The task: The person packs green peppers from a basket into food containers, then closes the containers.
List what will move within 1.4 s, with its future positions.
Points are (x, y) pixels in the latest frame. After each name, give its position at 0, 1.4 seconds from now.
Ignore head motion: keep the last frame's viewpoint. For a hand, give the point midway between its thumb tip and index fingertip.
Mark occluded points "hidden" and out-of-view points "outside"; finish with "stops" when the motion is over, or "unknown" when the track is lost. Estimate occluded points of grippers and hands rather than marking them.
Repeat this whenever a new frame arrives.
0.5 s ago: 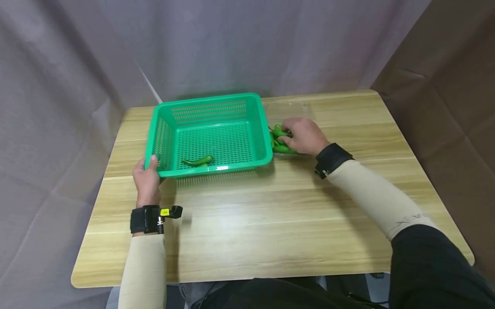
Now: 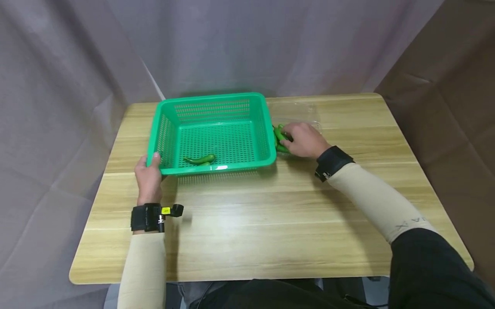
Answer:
right hand: (291, 141) (293, 118)

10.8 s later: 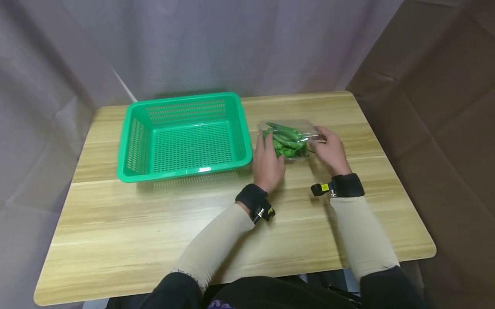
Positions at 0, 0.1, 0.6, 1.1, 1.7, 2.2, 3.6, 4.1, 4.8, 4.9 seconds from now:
left hand: (285, 143) (285, 145) (285, 151) (285, 150) (284, 154) (284, 153) (285, 154) (285, 153) (279, 146) (276, 145)
right hand: (321, 132) (320, 136) (325, 147) (326, 148) (328, 150) (330, 153) (320, 155) (324, 151) (324, 155) (325, 155)

